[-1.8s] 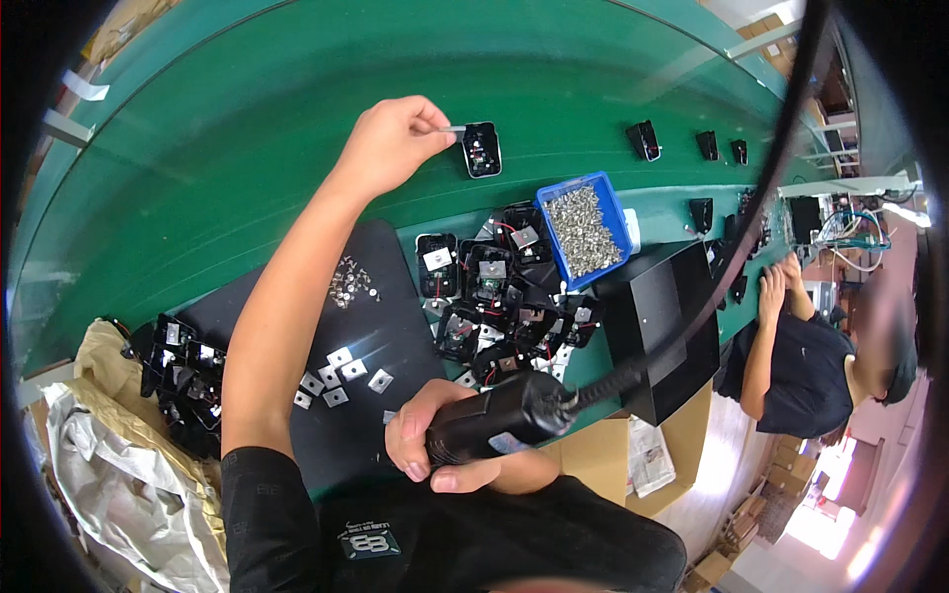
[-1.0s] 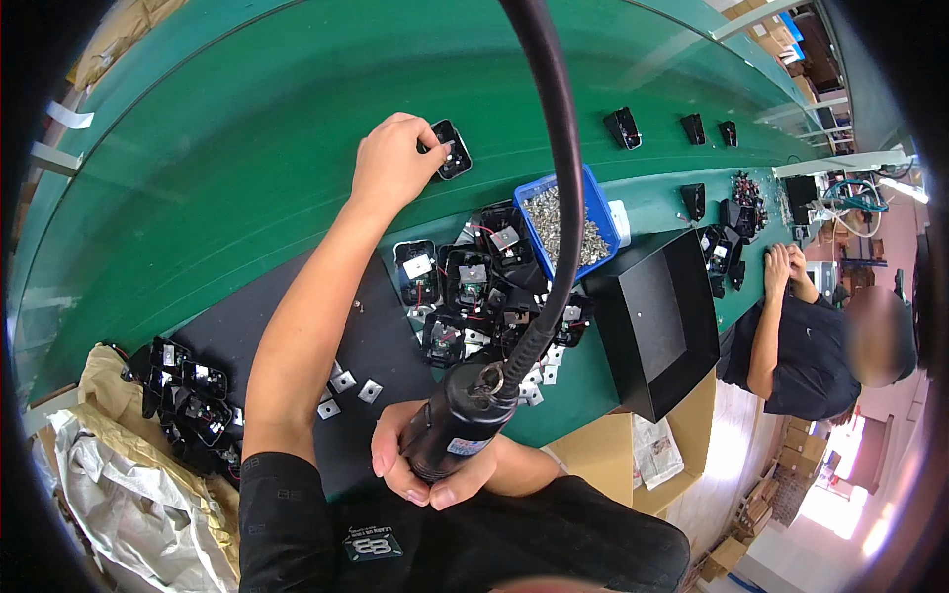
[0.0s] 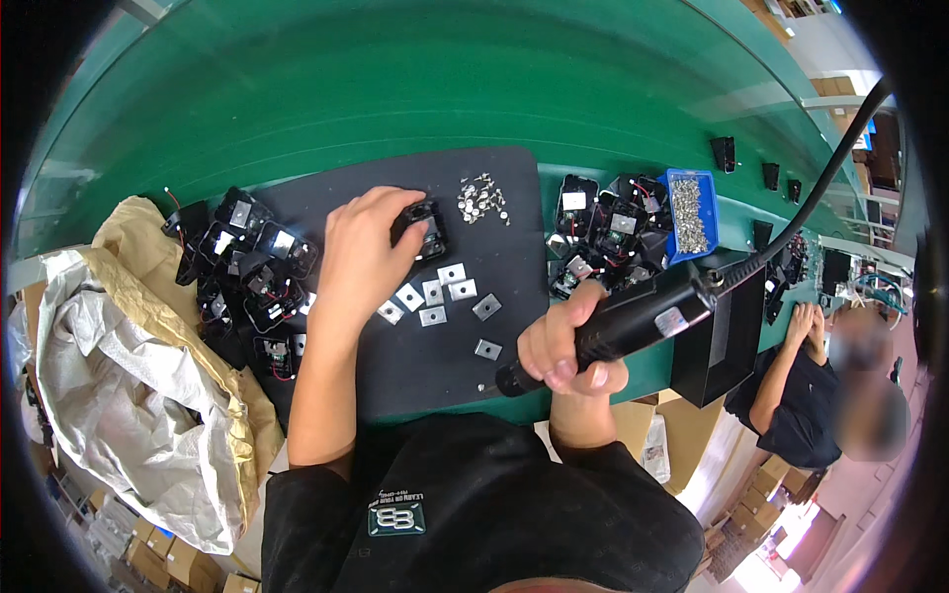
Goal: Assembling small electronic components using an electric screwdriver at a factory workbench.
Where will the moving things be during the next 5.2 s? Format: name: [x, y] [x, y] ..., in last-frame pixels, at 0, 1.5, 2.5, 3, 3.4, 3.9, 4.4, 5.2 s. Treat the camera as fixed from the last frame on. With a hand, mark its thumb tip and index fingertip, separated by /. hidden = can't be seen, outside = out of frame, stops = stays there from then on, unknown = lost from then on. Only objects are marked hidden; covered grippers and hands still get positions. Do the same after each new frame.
black electric screwdriver: [615, 326] [614, 372] [591, 349] [585, 312] [547, 280] [542, 274] [529, 295] [484, 350]
black plastic housing with circuit board: [421, 233] [419, 244] [419, 244] [427, 260] [430, 263] [431, 262] [428, 264] [494, 232]
small metal plate with hole: [424, 225] [416, 239] [416, 239] [424, 251] [428, 255] [431, 257] [430, 258] [490, 223]
left hand: [419, 225]/[417, 202] [447, 364]/[466, 342] [449, 354]/[440, 288] [428, 291]/[425, 222] [433, 298]/[429, 226] [435, 299]/[431, 226] [434, 295]/[433, 225] [489, 265]/[502, 187]
right hand: [597, 386]/[578, 307] [677, 434]/[721, 340] [642, 411]/[676, 319] [608, 358]/[661, 268] [516, 288]/[579, 224] [513, 279]/[574, 216] [456, 295]/[506, 262] [477, 446]/[449, 356]

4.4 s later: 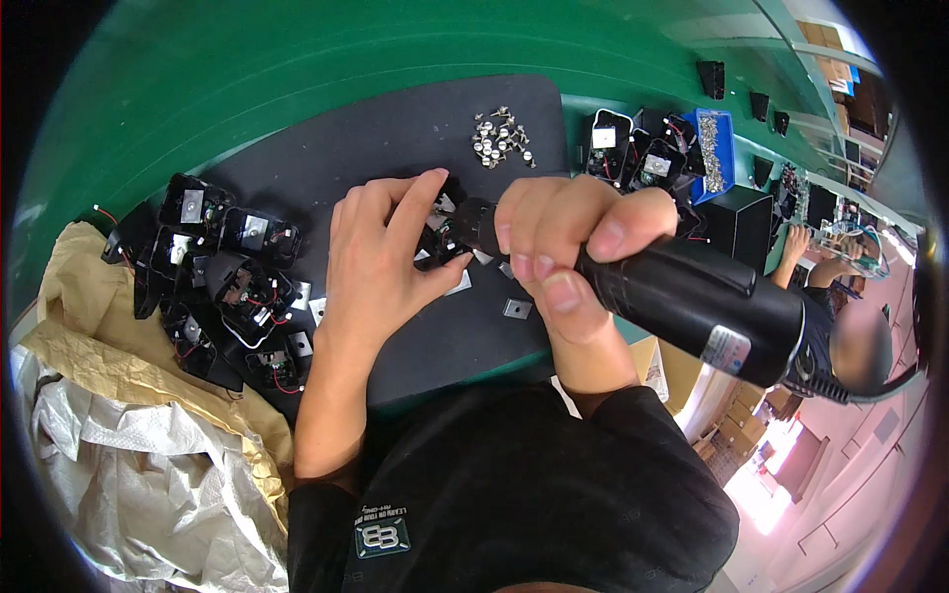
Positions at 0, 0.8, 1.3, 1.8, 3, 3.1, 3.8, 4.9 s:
black electric screwdriver: [630, 282] [560, 340] [561, 459] [582, 443] [521, 468] [522, 469] [660, 386] [756, 229]
black plastic housing with circuit board: [442, 221] [528, 179] [718, 245] [704, 239] stops
small metal plate with hole: [440, 212] [514, 165] hidden hidden [677, 220] [677, 220] hidden hidden
small metal plate with hole: hidden hidden hidden hidden hidden hidden [567, 197] [457, 169]
left hand: [450, 256]/[445, 174] [517, 216]/[537, 125] [693, 255]/[742, 230] [678, 244]/[727, 213] [614, 305]/[619, 297] [615, 305]/[621, 298] [555, 214]/[549, 195] [450, 173]/[439, 164]
right hand: [522, 277]/[605, 241] [565, 449]/[521, 355] [581, 492]/[555, 449] [598, 474]/[575, 429] [553, 497]/[516, 457] [553, 497]/[515, 457] [619, 473]/[590, 406] [745, 217]/[766, 160]

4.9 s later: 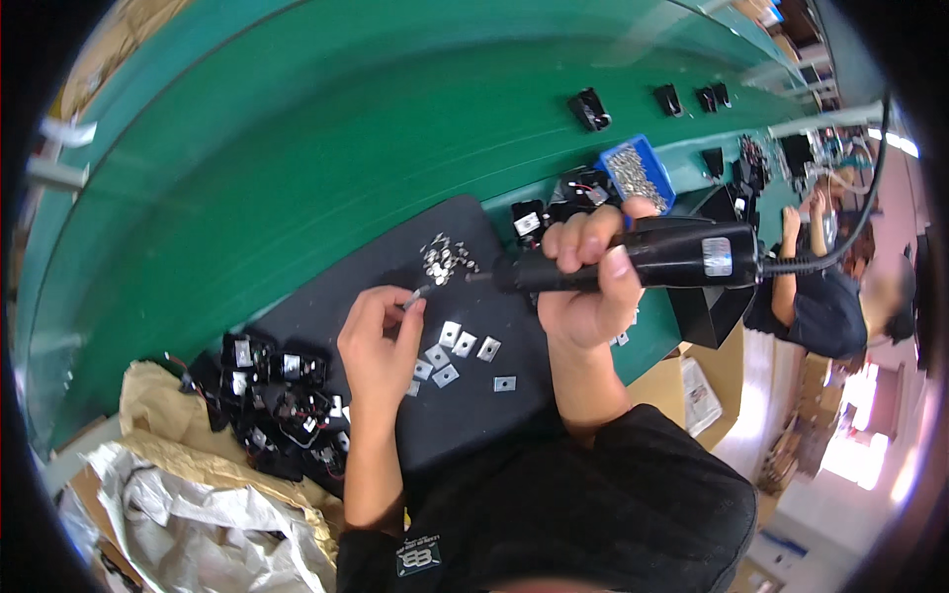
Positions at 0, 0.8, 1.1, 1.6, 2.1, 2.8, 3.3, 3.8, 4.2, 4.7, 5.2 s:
black electric screwdriver: [630, 259] [499, 398] [500, 391] [509, 379] [515, 362] [618, 304] [634, 369] [615, 377] [599, 384] [564, 356] [494, 337]
black plastic housing with circuit board: [590, 108] [590, 108] [590, 108] [566, 112] [519, 109] [388, 332] [388, 336] [388, 336] [388, 336] [388, 336] [400, 330]
small metal plate with hole: [415, 298] [565, 102] [559, 107] [547, 107] [506, 103] [380, 326] [383, 333] [383, 333] [383, 333] [383, 333] [392, 326]
left hand: [412, 302]/[402, 298] [563, 104]/[553, 98] [556, 109]/[548, 101] [545, 107]/[532, 101] [501, 104]/[496, 86] [373, 333]/[361, 311] [448, 406]/[434, 393] [479, 420]/[459, 400] [477, 415]/[460, 407] [424, 371]/[357, 318] [422, 354]/[374, 307]
right hand: [608, 258]/[625, 190] [524, 453]/[481, 403] [528, 446]/[484, 397] [539, 435]/[487, 378] [540, 421]/[484, 362] [574, 344]/[566, 279] [687, 388]/[687, 308] unknown

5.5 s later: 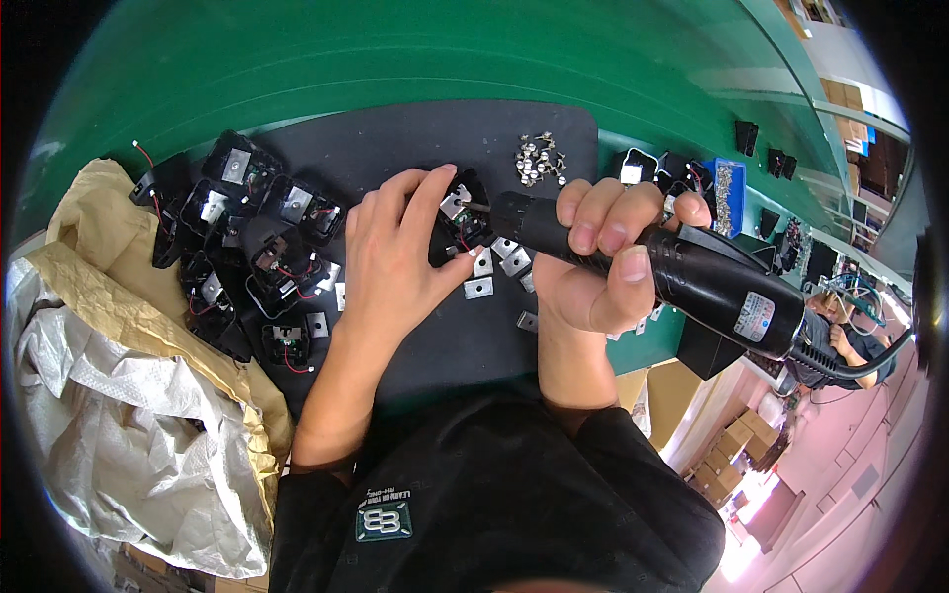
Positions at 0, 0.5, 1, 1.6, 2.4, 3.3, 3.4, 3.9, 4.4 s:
black electric screwdriver: [649, 264] [639, 281] [702, 317] [536, 479] [701, 445] [718, 280] [707, 263] [734, 279] [771, 204]
black plastic housing with circuit board: [463, 211] [462, 209] [464, 218] [725, 306] [725, 293] hidden hidden hidden [722, 301]
small metal plate with hole: hidden hidden hidden hidden [462, 258] [462, 258] [463, 261] [459, 274] [445, 276]
left hand: [462, 250]/[450, 171] [466, 249]/[453, 169] [464, 246]/[455, 170] [683, 323]/[740, 296] [700, 324]/[697, 317] [447, 271]/[452, 242] [449, 272]/[459, 239] [445, 284]/[453, 255] [429, 282]/[428, 269]
right hand: [634, 264]/[699, 198] [571, 273]/[641, 233] [644, 315]/[718, 233] [553, 535]/[503, 472] [641, 508]/[640, 481] [709, 271]/[749, 230] [694, 249]/[735, 213] [730, 279]/[758, 222] [728, 219]/[722, 120]

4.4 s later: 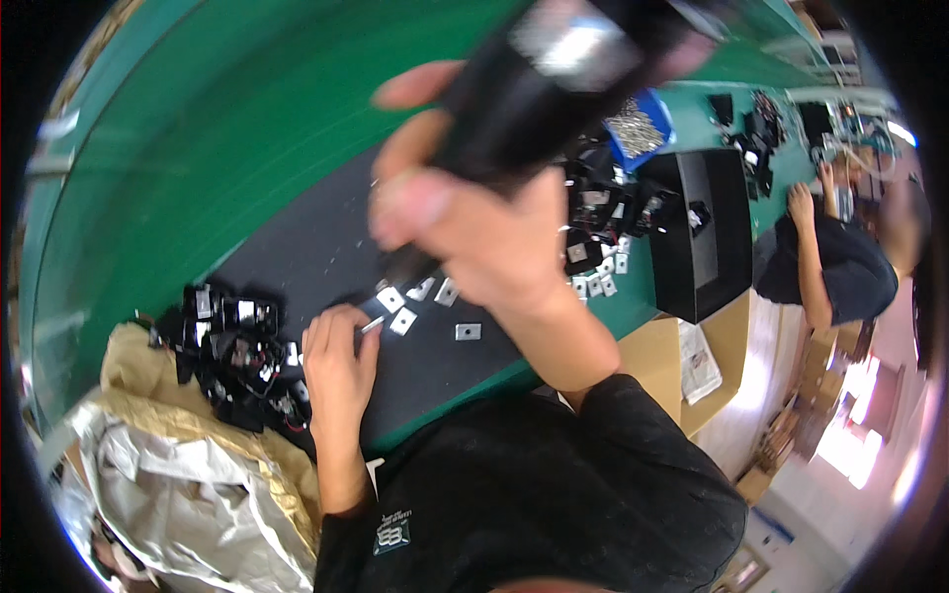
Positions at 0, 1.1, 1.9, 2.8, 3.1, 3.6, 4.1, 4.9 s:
black electric screwdriver: [512, 111] [672, 259] [610, 327] [652, 460] [622, 467] [507, 362] [490, 321] [417, 291]
black plastic housing with circuit board: hidden [583, 35] [544, 19] [353, 253] [341, 282] stops
small metal plate with hole: [372, 325] [580, 32] [548, 16] [352, 242] [337, 277] stops
left hand: [373, 332]/[362, 323] [579, 29]/[570, 23] [541, 11]/outside [345, 251]/[331, 229] [381, 362]/[363, 341] [412, 373]/[405, 358] [420, 368]/[402, 356] [384, 316]/[315, 254]
right hand: [394, 196]/[395, 89] [690, 370]/[627, 202] [654, 420]/[572, 283] [662, 466]/[686, 406] [662, 486]/[684, 427] [592, 408]/[548, 259] [562, 378]/[516, 227] [393, 306]/[441, 185]

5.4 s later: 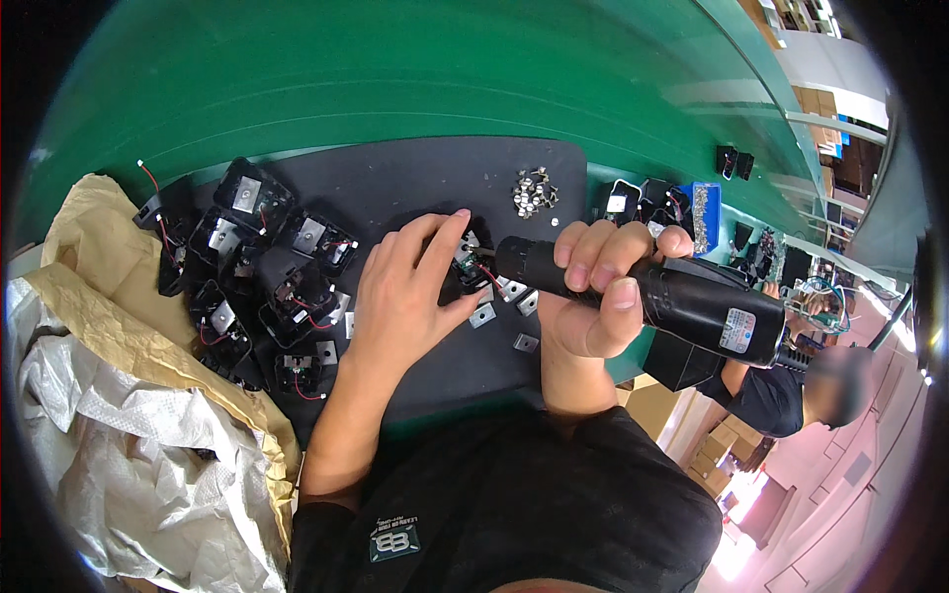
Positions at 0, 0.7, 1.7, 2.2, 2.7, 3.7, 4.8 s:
black electric screwdriver: [645, 294] [640, 285] [756, 337] [768, 388] [776, 454] [701, 233] [708, 313]
black plastic housing with circuit board: [470, 256] [472, 257] [663, 308] [710, 323] [697, 304] stops
small metal plate with hole: [467, 246] [469, 247] [665, 301] [713, 318] [697, 302] stops
left hand: [468, 294]/[461, 215] [472, 295]/[470, 218] [474, 278]/[439, 197] [700, 334]/[745, 314] [664, 267]/[690, 249] [439, 318]/[451, 302] [428, 241]/[433, 219]
right hand: [623, 291]/[674, 233] [604, 294]/[661, 239] [732, 470]/[732, 389] [706, 579]/outside [733, 546]/[720, 542] [661, 196]/[702, 178] [679, 428]/[687, 301]

